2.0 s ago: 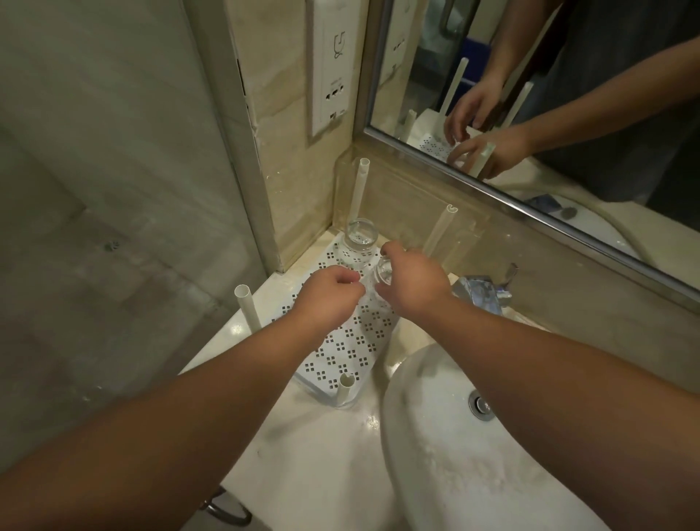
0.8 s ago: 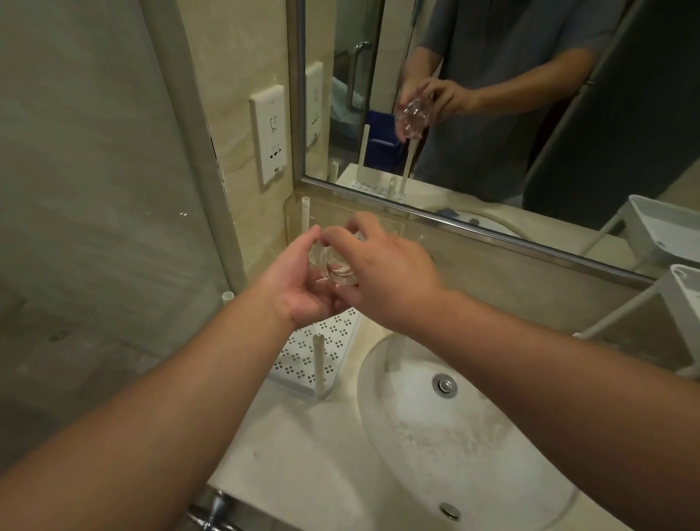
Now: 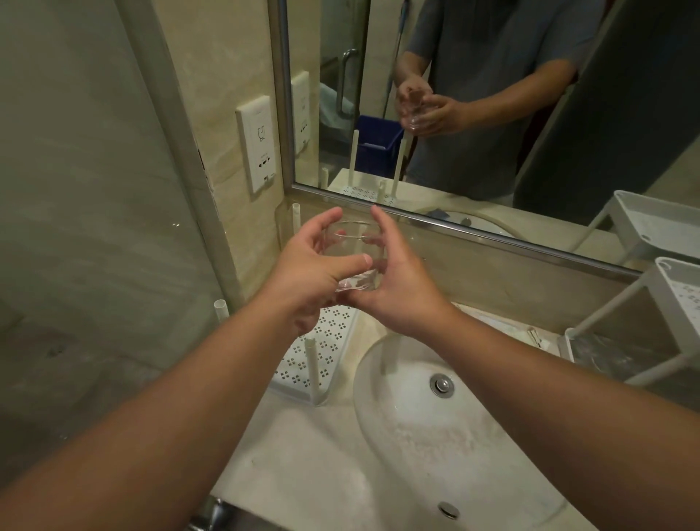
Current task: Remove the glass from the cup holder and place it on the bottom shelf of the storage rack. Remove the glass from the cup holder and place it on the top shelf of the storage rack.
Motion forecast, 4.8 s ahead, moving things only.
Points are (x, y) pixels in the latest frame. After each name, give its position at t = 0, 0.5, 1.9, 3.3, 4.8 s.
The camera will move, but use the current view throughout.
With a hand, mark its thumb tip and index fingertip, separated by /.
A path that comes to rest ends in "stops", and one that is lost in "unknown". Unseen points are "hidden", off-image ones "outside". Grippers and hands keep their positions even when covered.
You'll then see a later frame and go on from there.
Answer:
clear drinking glass: (354, 255) (437, 290) outside (690, 407) (653, 403)
left hand: (371, 263)/(344, 208) (440, 303)/(422, 249) outside/(661, 396) (687, 434)/(621, 388) (483, 365)/(469, 327)
right hand: (329, 297)/(369, 203) (398, 322)/(445, 240) (657, 450)/(679, 397) (655, 420)/(643, 383) (503, 378)/(506, 341)

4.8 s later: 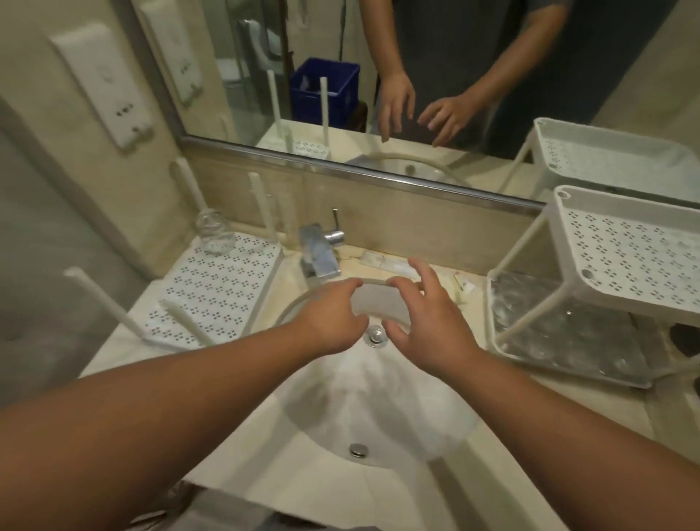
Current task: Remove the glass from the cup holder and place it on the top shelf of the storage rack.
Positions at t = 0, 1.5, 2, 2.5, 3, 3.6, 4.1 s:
clear drinking glass: (215, 232) (206, 230) (202, 230) (162, 201) (136, 214) (133, 200) (149, 173)
left hand: (366, 312)/(359, 275) (191, 259)/(184, 252) (193, 258)/(192, 257) (148, 215)/(190, 233) (93, 198)/(178, 233) (99, 164)/(165, 209) (147, 161)/(136, 157)
right hand: (384, 323)/(390, 285) (203, 236)/(187, 213) (204, 227)/(186, 212) (156, 203)/(130, 173) (126, 226)/(77, 191) (93, 199)/(90, 150) (151, 197)/(172, 133)

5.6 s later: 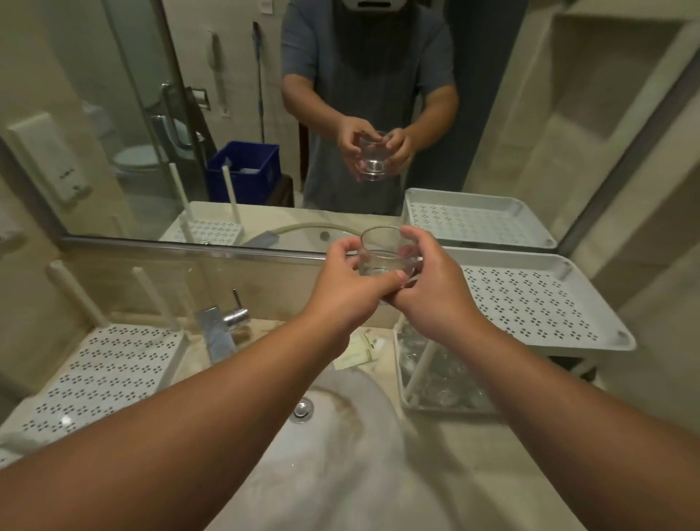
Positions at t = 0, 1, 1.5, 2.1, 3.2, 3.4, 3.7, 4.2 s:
clear drinking glass: (386, 255) (454, 251) stops
left hand: (405, 273)/(368, 237) (465, 271)/(443, 236) (454, 276)/(444, 244) (439, 290)/(434, 249) (398, 396)/(410, 384) (417, 396)/(425, 385) (445, 413)/(444, 394) (449, 426)/(448, 407)
right hand: (373, 290)/(398, 226) (441, 266)/(466, 228) (438, 268)/(462, 231) (460, 269)/(495, 226) (474, 427)/(499, 389) (480, 428)/(495, 391) (485, 416)/(491, 371) (473, 406)/(457, 376)

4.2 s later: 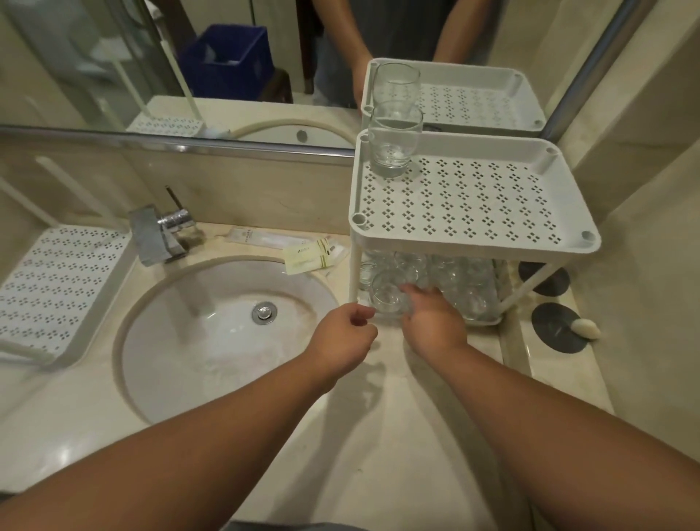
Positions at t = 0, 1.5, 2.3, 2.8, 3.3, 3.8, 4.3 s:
clear drinking glass: (387, 291) (386, 306) (408, 249) (448, 160) (454, 162) (450, 157) (452, 150)
left hand: (369, 329)/(375, 311) (385, 346)/(362, 278) (396, 292)/(376, 206) (452, 189)/(420, 137) (439, 188)/(426, 140) (420, 199)/(426, 133) (440, 192)/(430, 117)
right hand: (413, 312)/(402, 283) (394, 329)/(385, 325) (376, 282)/(440, 204) (423, 176)/(475, 120) (435, 167)/(488, 132) (440, 157)/(480, 131) (455, 155)/(501, 123)

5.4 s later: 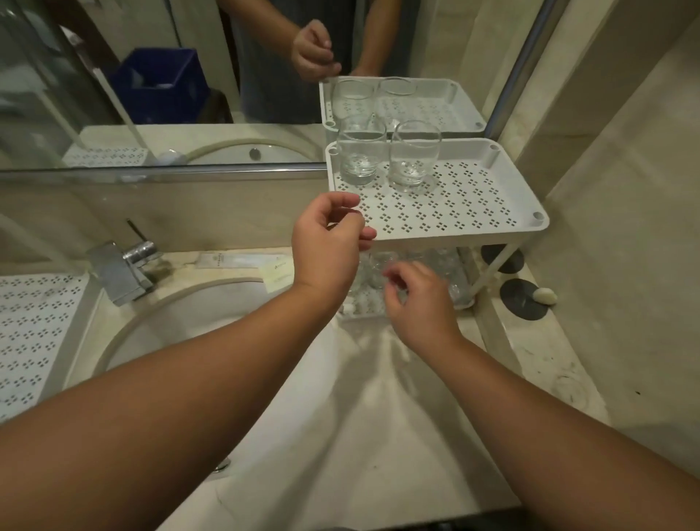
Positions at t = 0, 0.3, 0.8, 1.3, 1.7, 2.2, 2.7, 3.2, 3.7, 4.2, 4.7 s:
clear drinking glass: (377, 274) (377, 274) (377, 274) (349, 275) (356, 277) (374, 301) (385, 298) (392, 177) (376, 195) stops
left hand: (352, 223)/(360, 206) (333, 241)/(344, 233) (328, 291)/(337, 283) (321, 308)/(327, 300) (328, 310)/(334, 300) (364, 323)/(359, 284) (407, 317)/(388, 244) (397, 206)/(384, 135) (357, 218)/(363, 156) (345, 222)/(343, 163) (334, 324)/(336, 304)
right hand: (391, 285)/(384, 274) (376, 287)/(372, 275) (358, 276)/(354, 270) (357, 277)/(353, 276) (362, 277)/(362, 282) (397, 304)/(396, 307) (410, 310)/(408, 306) (410, 204)/(411, 200) (394, 205)/(395, 200) (397, 204)/(406, 175) (420, 314)/(417, 294)

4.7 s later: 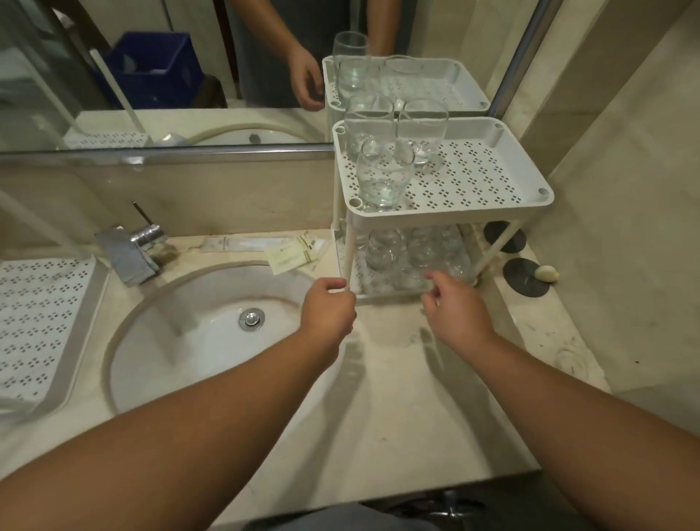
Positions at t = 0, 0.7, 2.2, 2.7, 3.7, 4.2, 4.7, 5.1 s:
clear drinking glass: (415, 276) (414, 273) (470, 227) (471, 141) (432, 162) stops
left hand: (344, 300)/(345, 282) (361, 350)/(365, 334) (437, 269)/(433, 236) (433, 219)/(434, 180) (393, 217)/(410, 195) (380, 277)/(393, 255) (366, 297)/(371, 279) (360, 300)/(369, 286)
right hand: (427, 291)/(424, 272) (416, 283)/(413, 276) (492, 245)/(488, 248) (485, 153)/(482, 158) (450, 181)/(463, 170) (422, 264)/(415, 254) (426, 264)/(415, 253) (424, 258)/(415, 260)

